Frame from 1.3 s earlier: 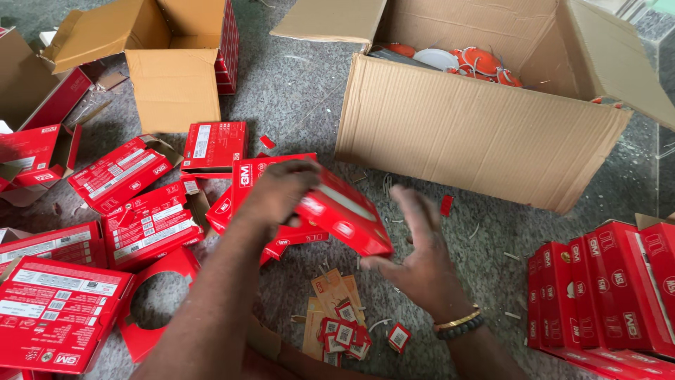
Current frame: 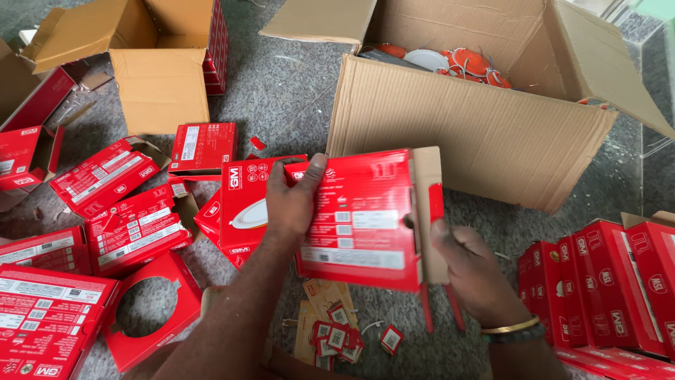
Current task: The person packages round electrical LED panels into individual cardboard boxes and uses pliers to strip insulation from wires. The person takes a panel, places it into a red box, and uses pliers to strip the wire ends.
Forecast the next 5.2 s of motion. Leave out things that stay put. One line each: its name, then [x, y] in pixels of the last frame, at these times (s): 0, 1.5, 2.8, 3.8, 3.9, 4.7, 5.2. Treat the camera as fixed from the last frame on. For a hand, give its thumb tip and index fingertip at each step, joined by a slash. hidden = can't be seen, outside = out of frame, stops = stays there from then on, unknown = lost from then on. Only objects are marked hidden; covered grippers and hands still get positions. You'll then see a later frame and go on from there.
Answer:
red GM LED panel box: [364, 220] [372, 220] [377, 206] [376, 205] [372, 204] [374, 198] [326, 243]
small red QR code tab: hidden [410, 261] [434, 260] [425, 238] [424, 238] hidden hidden
left hand: [318, 157]/[303, 161] [396, 217]/[393, 233] [407, 263]/[416, 207] [408, 215]/[400, 217] [411, 213]/[399, 214] [421, 244]/[395, 201] [400, 241]/[410, 236]
right hand: [438, 225]/[407, 230] [434, 230]/[443, 222] [431, 236]/[424, 218] [424, 222]/[429, 217] [425, 221]/[430, 217] [428, 228]/[436, 210] [422, 250]/[417, 236]

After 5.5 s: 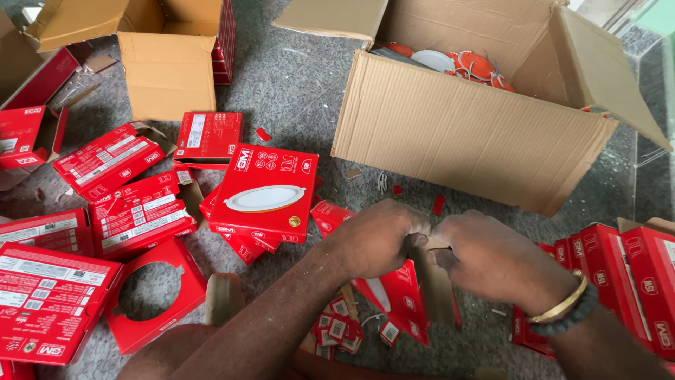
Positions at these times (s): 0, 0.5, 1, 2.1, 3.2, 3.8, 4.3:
red GM LED panel box: [385, 277] [397, 310] [385, 308] [426, 238] [371, 280] [382, 306] [377, 303]
left hand: [402, 248]/[415, 243] [436, 241]/[436, 248] [427, 240]/[425, 243] [435, 271]/[432, 234] [400, 250]/[401, 241] [413, 241]/[406, 236] [413, 243]/[405, 241]
right hand: [433, 264]/[434, 258] [453, 271]/[447, 251] [454, 292]/[461, 280] [447, 224]/[466, 209] [410, 258]/[416, 254] [419, 250]/[417, 238] [423, 263]/[419, 252]

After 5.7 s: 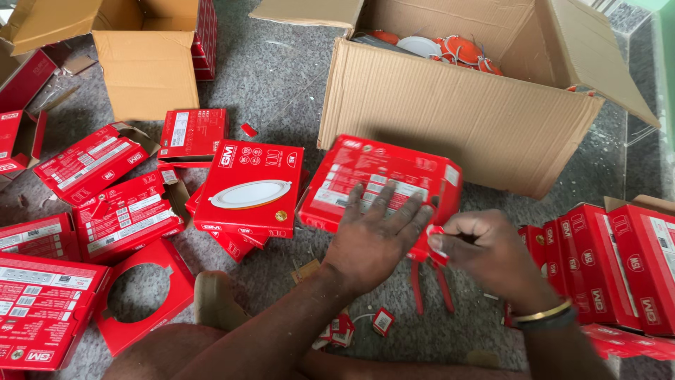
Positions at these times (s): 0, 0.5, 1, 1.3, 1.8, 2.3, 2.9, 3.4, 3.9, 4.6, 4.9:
red GM LED panel box: [380, 190] [341, 168] [350, 201] [349, 221] [344, 204] [388, 205] [311, 160] [250, 188] stops
round white and orange LED panel: hidden hidden hidden hidden hidden hidden [424, 222] [413, 235] [370, 205] [365, 210] [369, 204]
small red QR code tab: [435, 236] [422, 264] [344, 310] stops
left hand: [407, 241]/[428, 207] [352, 198]/[379, 159] [346, 221]/[380, 181] [346, 239]/[387, 213] [374, 223]/[401, 194] [354, 175]/[355, 174] [270, 139]/[240, 128] [379, 249]/[382, 198] [343, 180]/[345, 186] [347, 184]/[345, 186] [358, 178]/[354, 178]
right hand: [433, 240]/[440, 252] [421, 272]/[429, 283] [422, 222]/[420, 207] [416, 225]/[406, 217] [393, 245]/[377, 235] [449, 221]/[437, 205] [451, 217]/[435, 215] [448, 230]/[450, 215] [421, 232]/[409, 237] [401, 228]/[402, 225] [400, 227]/[404, 233]

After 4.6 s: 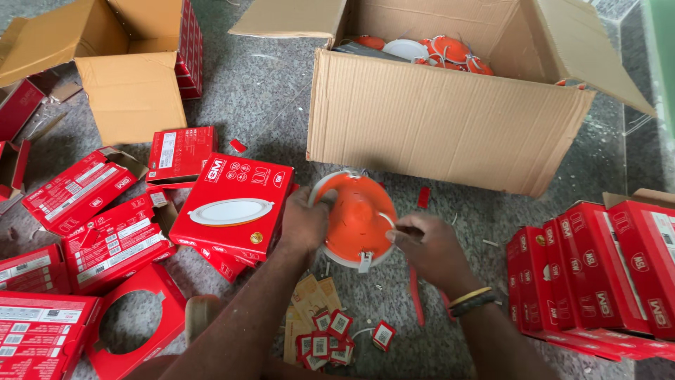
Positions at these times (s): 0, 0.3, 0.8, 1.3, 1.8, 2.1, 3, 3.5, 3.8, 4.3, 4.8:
round white and orange LED panel: [354, 218] [357, 213] [358, 212] [355, 229] [356, 251] [344, 248] [350, 235] [352, 235] [352, 236] [349, 239] [339, 235]
red-handled pliers: [424, 289] [424, 289] [424, 289] [424, 289] [424, 289] [417, 267] [390, 240] [391, 240] [390, 241] [389, 241] [381, 238]
left hand: [335, 193]/[334, 195] [343, 187]/[341, 187] [348, 191]/[343, 179] [328, 207]/[314, 197] [363, 218]/[373, 216] [350, 193]/[361, 201] [352, 203]/[355, 196] [349, 206]/[355, 197] [347, 205]/[354, 197] [339, 202]/[348, 196] [345, 180]/[342, 185]
right hand: [392, 235]/[393, 231] [391, 234]/[396, 239] [404, 249]/[398, 258] [419, 220]/[419, 234] [425, 217]/[411, 228] [412, 293]/[430, 269] [412, 282]/[402, 248] [412, 283]/[403, 258] [411, 282]/[402, 254] [402, 276]/[404, 262] [401, 266]/[399, 266]

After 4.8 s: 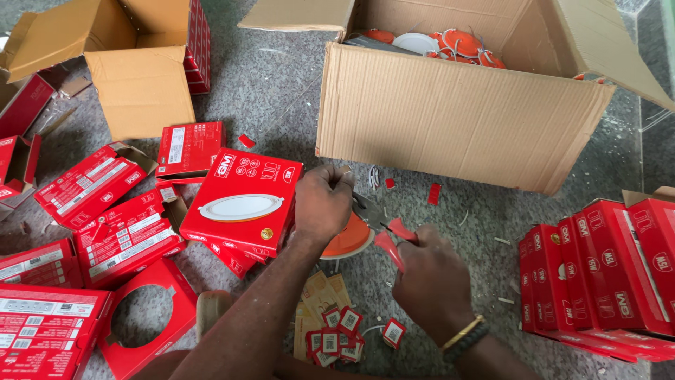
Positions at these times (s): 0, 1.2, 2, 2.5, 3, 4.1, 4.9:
round white and orange LED panel: [346, 232] [330, 243] [356, 257] [343, 253] [353, 260] [353, 254] [321, 242]
red-handled pliers: [390, 235] [402, 235] [406, 245] [402, 244] [394, 244] [410, 250] [403, 256]
left hand: [352, 176]/[349, 182] [393, 224]/[349, 219] [372, 204]/[378, 216] [374, 214]/[377, 210] [371, 203]/[374, 216] [399, 236]/[372, 230] [393, 232]/[358, 232]
right hand: [409, 264]/[407, 263] [414, 271]/[404, 258] [422, 284]/[395, 257] [408, 284]/[400, 280] [404, 286]/[382, 260] [424, 295]/[408, 283] [390, 286]/[381, 252]

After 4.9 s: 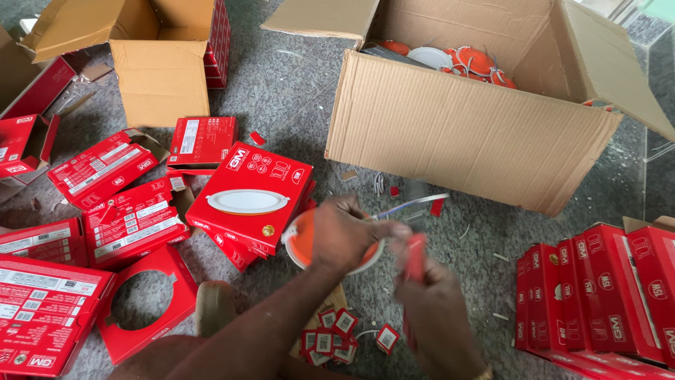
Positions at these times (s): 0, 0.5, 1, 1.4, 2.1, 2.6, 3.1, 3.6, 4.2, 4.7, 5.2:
round white and orange LED panel: [329, 241] [364, 279] [375, 300] [380, 297] [375, 293] [376, 281] [356, 259] [366, 266] [367, 263] [356, 264] [348, 264]
red-handled pliers: [413, 259] [487, 227] [444, 211] [450, 211] [438, 213] [441, 212] [418, 247] [412, 247] [411, 250] stops
left hand: [400, 237]/[366, 234] [386, 220]/[388, 235] [413, 241]/[412, 247] [407, 238]/[408, 251] [405, 231]/[404, 241] [402, 222]/[400, 233] [369, 194]/[370, 205] [384, 212]/[383, 219] [396, 231]/[382, 223] [400, 229]/[368, 222] [404, 236]/[363, 207]
right hand: [394, 290]/[387, 255] [465, 249]/[459, 241] [425, 240]/[420, 238] [430, 238]/[423, 224] [416, 238]/[413, 238] [417, 234]/[413, 234] [414, 280]/[398, 260] [411, 278]/[405, 280] [416, 281]/[401, 275] [400, 277]/[388, 267] [397, 281]/[387, 269]

